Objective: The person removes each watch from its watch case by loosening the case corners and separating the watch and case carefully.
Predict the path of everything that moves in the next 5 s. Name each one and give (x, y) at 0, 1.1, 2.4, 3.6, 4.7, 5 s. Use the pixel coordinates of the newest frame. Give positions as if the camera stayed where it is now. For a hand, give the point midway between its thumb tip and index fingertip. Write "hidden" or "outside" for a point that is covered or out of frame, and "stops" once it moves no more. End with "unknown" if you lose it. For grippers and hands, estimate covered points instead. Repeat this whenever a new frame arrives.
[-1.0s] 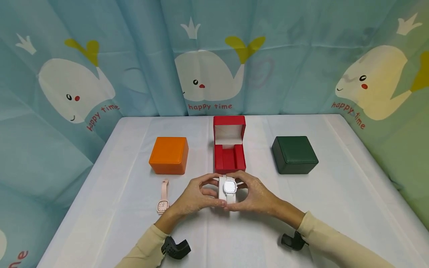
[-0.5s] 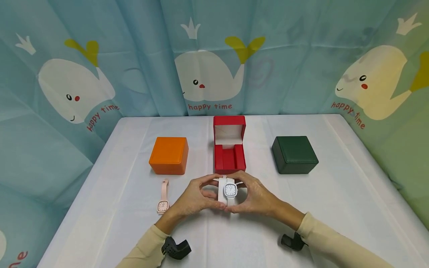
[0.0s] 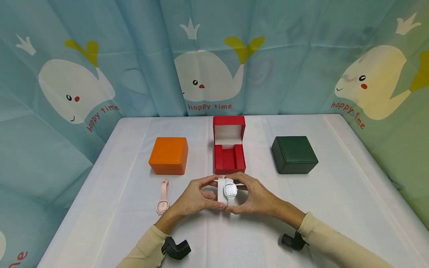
white wristwatch: (231, 191) (231, 189) (233, 188) (230, 207) (231, 201) (230, 201)
white watch cushion: (223, 191) (223, 189) (219, 186) (215, 176) stops
left hand: (223, 192) (222, 190) (218, 186) (211, 177) stops
right hand: (225, 195) (229, 182) (232, 181) (229, 193) (229, 188) (230, 189)

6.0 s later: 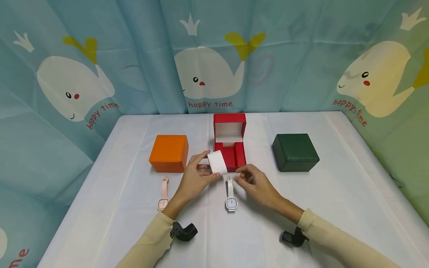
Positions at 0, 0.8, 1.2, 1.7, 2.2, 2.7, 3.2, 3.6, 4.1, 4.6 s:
white watch cushion: (217, 163) (221, 160) (225, 158) (228, 155) stops
left hand: (215, 164) (217, 159) (222, 157) (226, 153) stops
right hand: (235, 177) (238, 158) stops

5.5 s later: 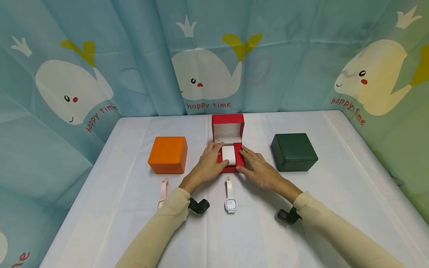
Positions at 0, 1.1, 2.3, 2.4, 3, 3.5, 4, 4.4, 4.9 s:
left hand: (226, 152) (224, 156) (222, 158) stops
right hand: (238, 160) (237, 115) (235, 123) (235, 124) (236, 130) (236, 133) (237, 137) (238, 142) (238, 148)

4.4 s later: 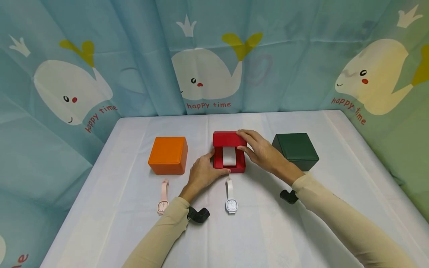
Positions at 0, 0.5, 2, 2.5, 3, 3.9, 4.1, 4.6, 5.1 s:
right hand: (238, 142) (239, 148) (240, 158) (239, 160) (240, 162) (243, 160) (244, 160) (243, 160) (255, 162)

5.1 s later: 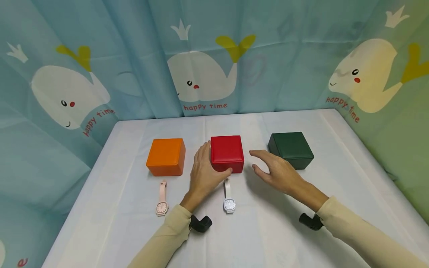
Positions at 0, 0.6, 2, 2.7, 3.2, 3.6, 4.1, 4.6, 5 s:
left hand: (220, 155) (254, 155) (285, 151) (285, 157) (284, 157) (284, 156) (285, 154) (285, 151) (286, 145)
right hand: (252, 161) (287, 168) (302, 160) (303, 161) stops

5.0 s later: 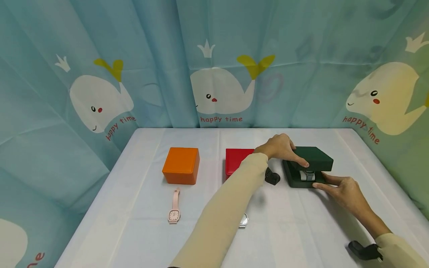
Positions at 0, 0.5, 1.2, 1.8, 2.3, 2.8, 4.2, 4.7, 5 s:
green watch box: (309, 167) (308, 166) (305, 159) stops
left hand: (302, 159) (302, 156) (297, 137) (295, 132) (296, 137) (298, 139) (302, 194) (303, 194) unknown
right hand: (320, 180) (319, 180) (318, 181) (318, 181) (319, 180) (321, 173) (306, 165) stops

